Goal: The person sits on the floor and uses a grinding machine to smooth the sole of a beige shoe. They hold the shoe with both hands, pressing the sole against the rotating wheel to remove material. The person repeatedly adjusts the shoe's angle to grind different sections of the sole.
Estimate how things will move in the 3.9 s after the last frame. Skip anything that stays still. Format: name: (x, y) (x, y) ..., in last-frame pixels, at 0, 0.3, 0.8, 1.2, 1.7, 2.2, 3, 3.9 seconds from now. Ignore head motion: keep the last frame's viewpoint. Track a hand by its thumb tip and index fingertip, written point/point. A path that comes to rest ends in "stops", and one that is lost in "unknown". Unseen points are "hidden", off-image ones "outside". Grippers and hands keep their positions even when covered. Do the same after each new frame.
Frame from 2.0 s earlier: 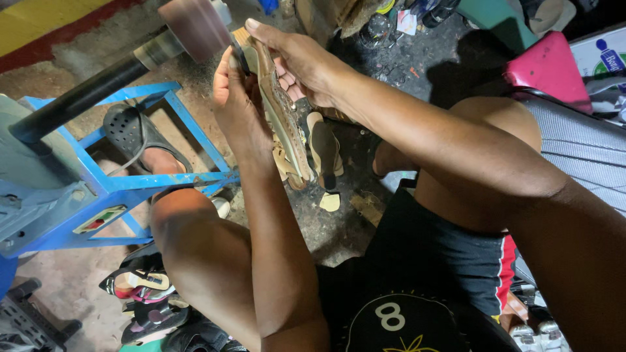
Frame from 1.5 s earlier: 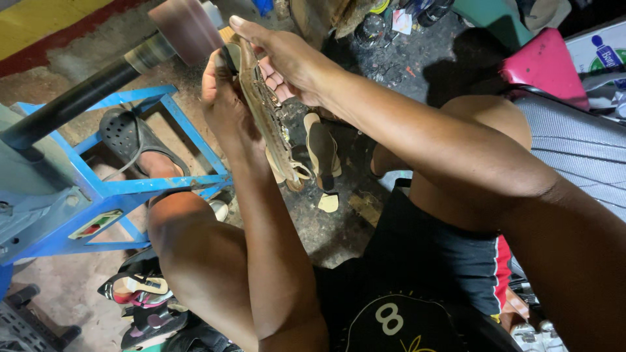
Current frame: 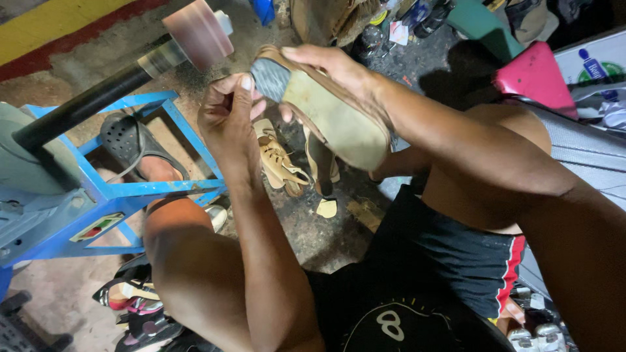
beige sandal with black heel tip: (319, 108) (322, 108) (319, 109) (312, 110) (288, 107) (268, 113) (291, 124) (239, 120)
left hand: (243, 80)/(244, 79) (254, 85)/(253, 77) (254, 72)/(261, 81) (211, 75)/(235, 99) (248, 73)/(244, 59) (227, 71)/(228, 58) (211, 85)/(228, 55) (159, 83)/(183, 72)
right hand: (288, 50)/(268, 91) (306, 58)/(280, 99) (304, 60)/(283, 99) (297, 60)/(274, 98) (269, 59)/(255, 63) (249, 62)/(242, 69) (269, 80)/(269, 95) (219, 112)/(240, 124)

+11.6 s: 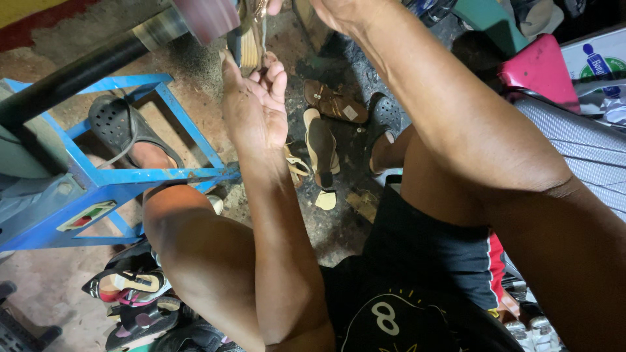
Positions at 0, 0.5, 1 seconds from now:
beige sandal with black heel tip: (251, 15) (255, 12) (350, 2)
left hand: (219, 56)/(249, 44) (221, 59)/(254, 45) (344, 88)/(305, 57)

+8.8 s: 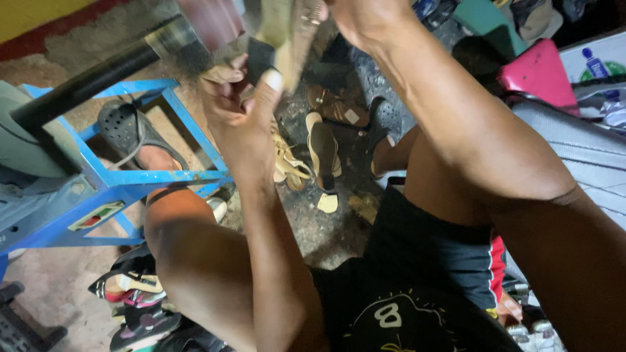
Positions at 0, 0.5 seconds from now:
beige sandal with black heel tip: (284, 24) (367, 37)
left hand: (272, 84)/(240, 77) (367, 110)/(374, 85)

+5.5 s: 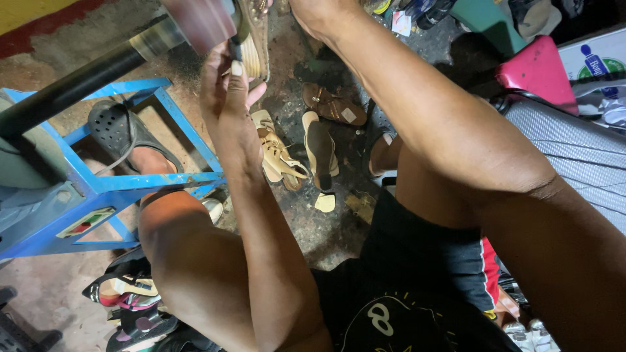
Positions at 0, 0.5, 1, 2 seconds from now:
beige sandal with black heel tip: (252, 18) (249, 23) (370, 30) (394, 58)
left hand: (237, 68)/(233, 45) (234, 72)/(221, 44) (350, 113)/(353, 78) (412, 160)/(406, 156)

